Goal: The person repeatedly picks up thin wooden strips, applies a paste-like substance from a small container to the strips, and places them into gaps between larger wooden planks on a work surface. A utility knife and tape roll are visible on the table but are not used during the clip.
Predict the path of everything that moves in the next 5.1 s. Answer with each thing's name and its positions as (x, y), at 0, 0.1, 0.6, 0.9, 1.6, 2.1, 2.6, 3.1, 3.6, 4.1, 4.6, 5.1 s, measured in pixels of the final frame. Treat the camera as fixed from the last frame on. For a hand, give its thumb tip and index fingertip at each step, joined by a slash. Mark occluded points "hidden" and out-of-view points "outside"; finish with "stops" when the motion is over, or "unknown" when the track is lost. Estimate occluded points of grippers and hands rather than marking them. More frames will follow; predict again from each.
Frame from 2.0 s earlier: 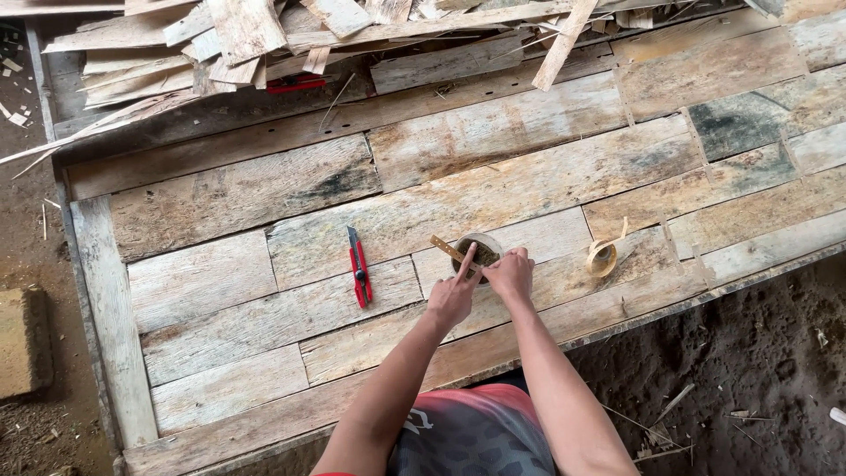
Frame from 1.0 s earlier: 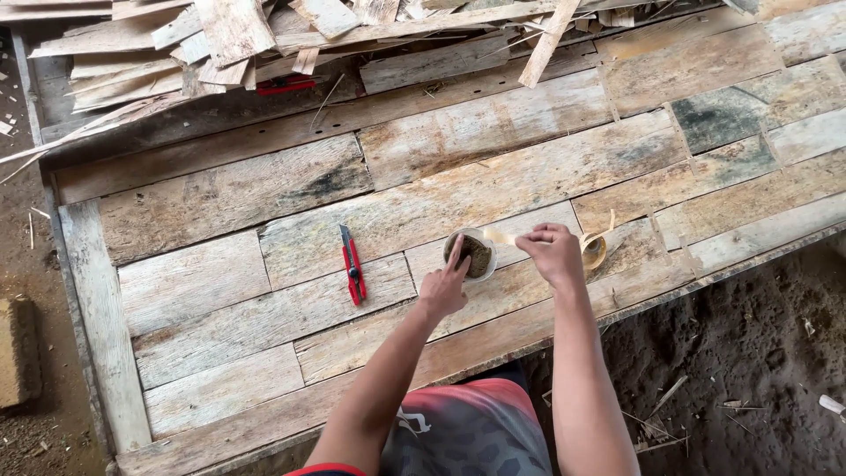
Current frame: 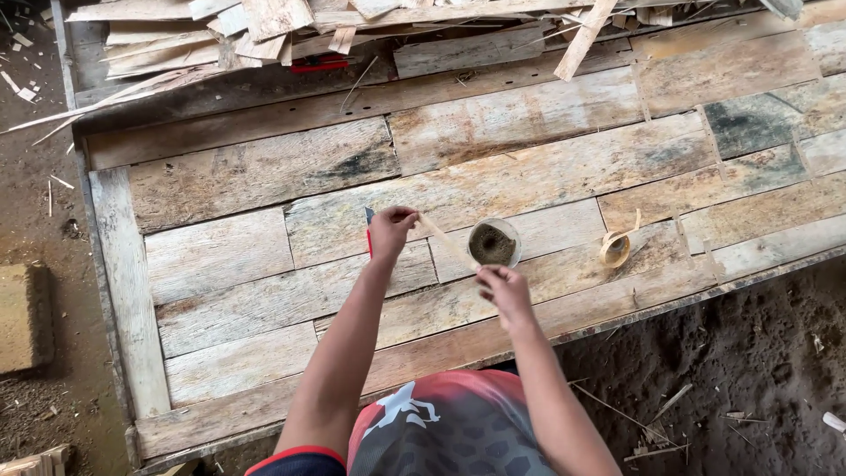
tan paper tape strip: (448, 241) (442, 251) (431, 260) (433, 262) stops
left hand: (420, 218)/(416, 212) (414, 222)/(413, 216) (417, 228)/(418, 223) (423, 229)/(425, 227) (422, 229)/(420, 231) (415, 254)/(425, 236) (410, 269)/(425, 248) (402, 273)/(427, 250) (405, 268)/(428, 247) (404, 260)/(424, 234) (431, 295)/(425, 293) (420, 296)/(435, 274)
right hand: (476, 273)/(478, 272) (461, 285)/(466, 286) (440, 292)/(441, 295) stops

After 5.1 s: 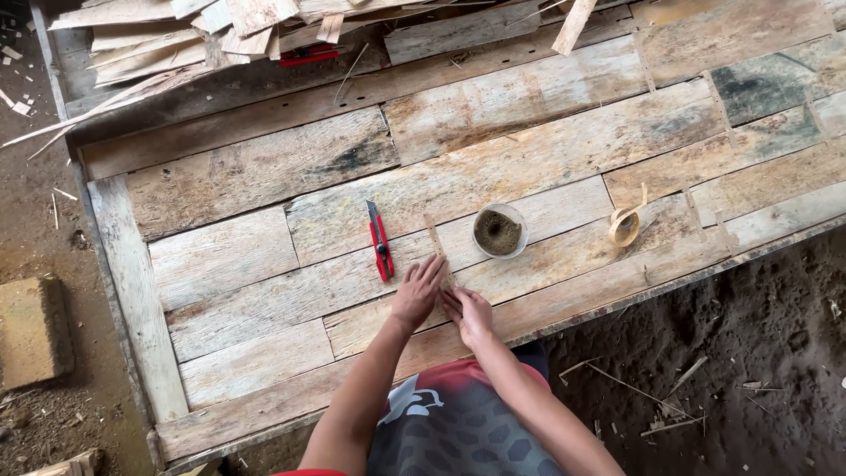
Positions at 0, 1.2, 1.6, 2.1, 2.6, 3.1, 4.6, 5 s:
left hand: (433, 288)/(446, 266) (437, 290)/(441, 255) (438, 290)/(441, 252) (437, 291)/(440, 253) (436, 288)/(442, 251) (432, 286)/(442, 251) (435, 290)/(427, 220) (434, 289)/(432, 221)
right hand: (450, 286)/(451, 286) (453, 291)/(453, 288) (458, 293)/(454, 290) (456, 274)/(436, 253) (460, 292)/(442, 267) (466, 308)/(440, 289) (441, 248)/(429, 225) (451, 272)/(436, 251)

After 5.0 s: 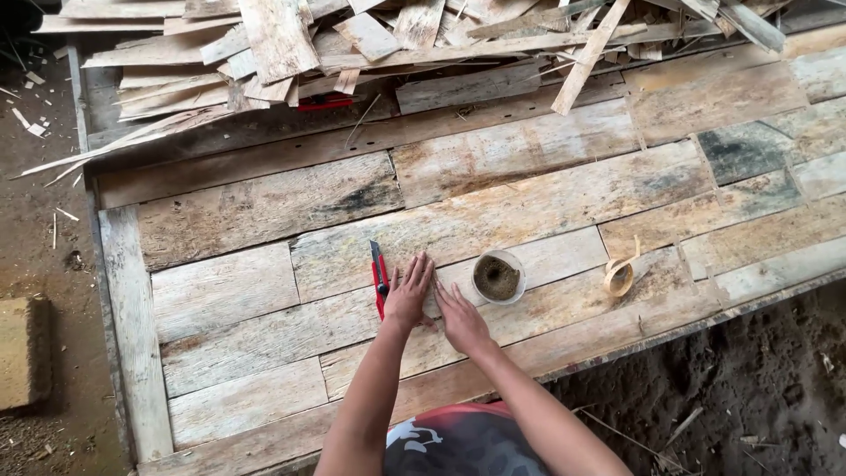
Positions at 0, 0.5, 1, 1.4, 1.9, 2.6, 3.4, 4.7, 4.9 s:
tan paper tape roll: (619, 278) (619, 278) (619, 278) (619, 278) (621, 271) (573, 264) (583, 279) hidden hidden
left hand: (431, 331)/(432, 263) (431, 329)/(429, 277) (413, 320)/(420, 306) (468, 301)/(463, 297) (519, 298)/(524, 290) (573, 274)/(566, 247) (551, 275)/(529, 250) (565, 287)/(556, 259) (558, 293)/(552, 264)
right hand: (449, 316)/(435, 293) (461, 346)/(441, 324) (466, 346)/(448, 336) (605, 289)/(596, 288) (612, 277)/(617, 278) (576, 278)/(576, 278) (575, 301)/(571, 276) (567, 285)/(560, 279) (567, 288)/(560, 279)

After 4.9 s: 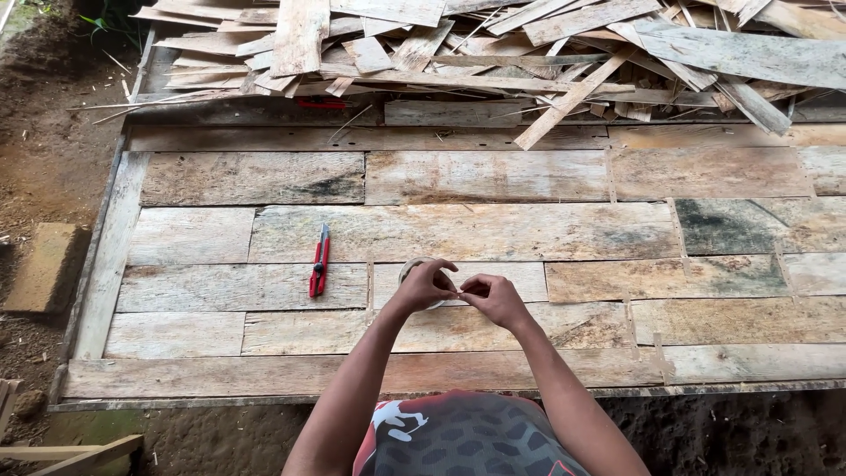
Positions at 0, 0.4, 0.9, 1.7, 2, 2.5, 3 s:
long curled tan tape strip: hidden hidden hidden hidden (504, 274) (498, 273) (486, 274)
left hand: (455, 302)/(458, 274) (453, 304)/(460, 277) (451, 300)/(457, 271) (434, 284)/(423, 251) (442, 289)/(426, 244) (429, 290)/(425, 255) (432, 324)/(433, 285)
right hand: (462, 298)/(459, 288) (456, 300)/(458, 286) (457, 298)/(459, 286) (463, 275)/(469, 265) (448, 269)/(449, 266) (443, 280)/(443, 278) (438, 289)/(437, 289)

